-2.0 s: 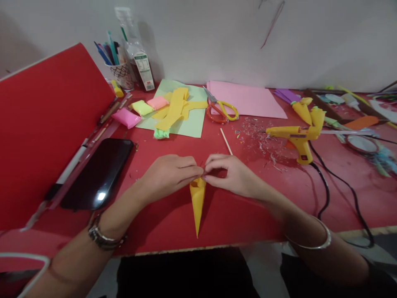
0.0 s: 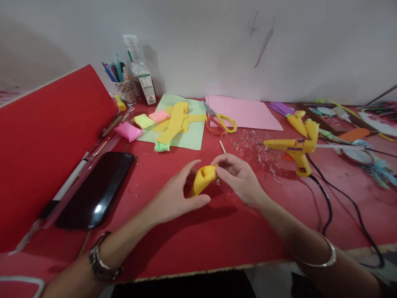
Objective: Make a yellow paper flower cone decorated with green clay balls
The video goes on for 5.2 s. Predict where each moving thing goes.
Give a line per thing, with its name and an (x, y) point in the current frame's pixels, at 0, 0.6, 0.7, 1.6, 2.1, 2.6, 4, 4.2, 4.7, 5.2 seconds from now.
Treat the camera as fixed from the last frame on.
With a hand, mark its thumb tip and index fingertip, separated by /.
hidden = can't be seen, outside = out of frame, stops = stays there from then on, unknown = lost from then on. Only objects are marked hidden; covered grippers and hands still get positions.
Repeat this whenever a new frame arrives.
yellow paper cone: (203, 180) (195, 181) (195, 182) (202, 188) (198, 195) (207, 172) (211, 167) (213, 169) (209, 177) (206, 175)
left hand: (205, 193)/(201, 164) (192, 188)/(193, 186) (192, 188)/(192, 187) (197, 190)/(198, 188) (201, 192)/(203, 193) (209, 193)/(210, 195) (207, 188)/(205, 194) (209, 191)/(206, 191) (201, 180)/(202, 168) (195, 182)/(201, 178)
right hand: (214, 171)/(212, 169) (206, 185)/(206, 184) (205, 185)/(206, 185) (199, 204)/(197, 178) (195, 203)/(189, 180) (204, 182)/(200, 180) (216, 172)/(200, 172) (210, 177)/(201, 174) (204, 183)/(202, 174) (200, 188)/(200, 171)

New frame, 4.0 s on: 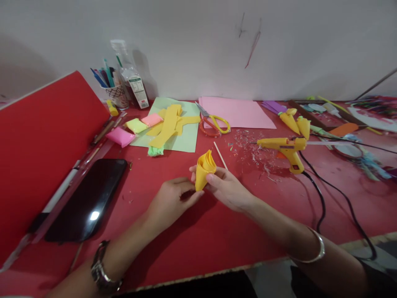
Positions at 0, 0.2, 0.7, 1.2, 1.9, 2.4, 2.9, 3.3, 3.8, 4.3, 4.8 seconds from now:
yellow paper cone: (204, 170) (205, 172) (201, 180) (199, 178) (200, 178) (199, 179) (199, 177) (197, 173) (199, 173) (199, 173) (198, 176)
left hand: (201, 191)/(199, 197) (203, 194)/(201, 194) (194, 184)/(193, 172) (187, 186)/(193, 181) (183, 183)/(191, 183) (188, 191)/(191, 193) (189, 189)/(191, 190) (188, 184)/(191, 184) stops
right hand: (207, 176)/(193, 175) (202, 181)/(193, 177) (198, 187)/(195, 177) (194, 192)/(193, 175) (194, 188)/(194, 175) (197, 188)/(194, 178) (199, 186)/(196, 175) (200, 182)/(194, 173) stops

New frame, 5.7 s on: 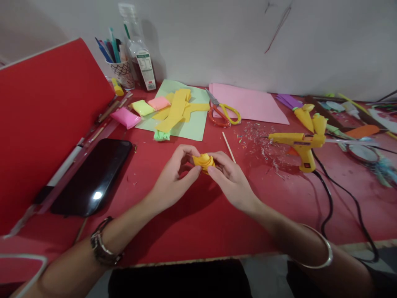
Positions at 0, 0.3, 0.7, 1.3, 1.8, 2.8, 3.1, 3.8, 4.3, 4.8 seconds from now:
yellow paper cone: (204, 162) (205, 162) (204, 164) (204, 157) (208, 155) (203, 124) (200, 125) (194, 113) (194, 115) (198, 107)
left hand: (199, 166)/(199, 159) (200, 166)/(199, 154) (197, 170)/(200, 159) (202, 162)/(200, 156) (206, 144)/(203, 142) (204, 109)/(200, 117) (205, 111)/(201, 118) (209, 116)/(204, 118) (207, 122)/(204, 124) (205, 119)/(192, 125)
right hand: (207, 168)/(201, 163) (208, 167)/(201, 167) (207, 172)/(203, 155) (213, 163)/(208, 162) (214, 144)/(212, 150) (209, 109)/(209, 115) (208, 111)/(207, 118) (205, 104)/(206, 111) (205, 109)/(205, 116) (209, 105)/(211, 112)

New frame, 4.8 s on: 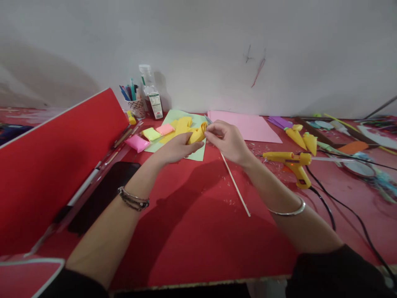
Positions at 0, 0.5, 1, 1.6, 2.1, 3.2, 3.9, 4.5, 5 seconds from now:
yellow paper cone: (197, 135) (198, 132) (199, 134) (198, 137) (198, 139) (198, 140) (202, 145) (201, 148) (203, 153)
left hand: (203, 143)/(193, 149) (202, 140)/(196, 140) (200, 142)/(194, 137) (200, 143)/(193, 137) (206, 143)/(195, 141) (208, 145)/(198, 147) (207, 151)/(199, 145) (207, 155)/(202, 150) (212, 163)/(206, 152)
right hand: (206, 133)/(207, 138) (208, 133)/(210, 134) (204, 132)/(209, 138) (205, 134)/(204, 137) (206, 135)/(206, 140) (205, 139)/(206, 140) (210, 138)/(213, 142) (210, 143)/(209, 144) (209, 150)/(211, 149)

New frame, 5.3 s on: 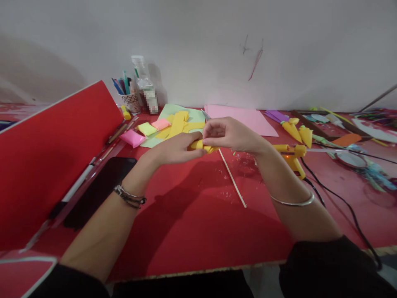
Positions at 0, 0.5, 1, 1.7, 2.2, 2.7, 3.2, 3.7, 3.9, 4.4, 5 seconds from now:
yellow paper cone: (200, 146) (200, 140) (195, 139) (195, 141) (195, 138) (199, 134) (201, 137) (201, 122) (204, 121) (198, 128) (201, 127)
left hand: (205, 151)/(203, 149) (204, 151)/(199, 142) (205, 144)/(203, 142) (199, 147)/(200, 146) (197, 144)/(195, 146) (209, 145)/(201, 154) (211, 154)/(206, 159) (204, 145)/(203, 146) (199, 140)/(201, 128) (196, 124)/(197, 124) (195, 125)/(196, 116)
right hand: (204, 143)/(206, 142) (207, 126)/(205, 124) (201, 152)/(194, 137) (197, 151)/(194, 145) (199, 139)/(207, 142) (204, 121)/(201, 119) (203, 127)/(197, 121) (201, 134)/(197, 130) (203, 133)/(200, 128) (194, 138)/(197, 136) (195, 135)/(202, 137)

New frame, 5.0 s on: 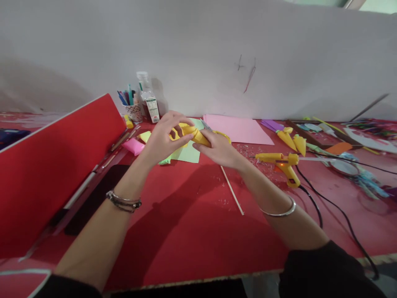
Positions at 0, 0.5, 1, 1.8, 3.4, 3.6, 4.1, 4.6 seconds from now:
yellow paper cone: (199, 137) (202, 135) (197, 128) (189, 135) (194, 170) (190, 168) stops
bag of green clay: (165, 161) (165, 161) (165, 161) (165, 161) hidden (163, 148) (189, 172) (196, 188)
left hand: (193, 135)/(194, 127) (194, 134)/(196, 132) (192, 133)/(190, 114) (196, 146)/(188, 133) unknown
right hand: (194, 144)/(200, 146) (197, 142)/(198, 139) (194, 139)/(192, 139) (189, 154)/(186, 144) (200, 161)/(194, 166) (196, 151)/(188, 149) (201, 175)/(199, 175) (208, 176)/(210, 190)

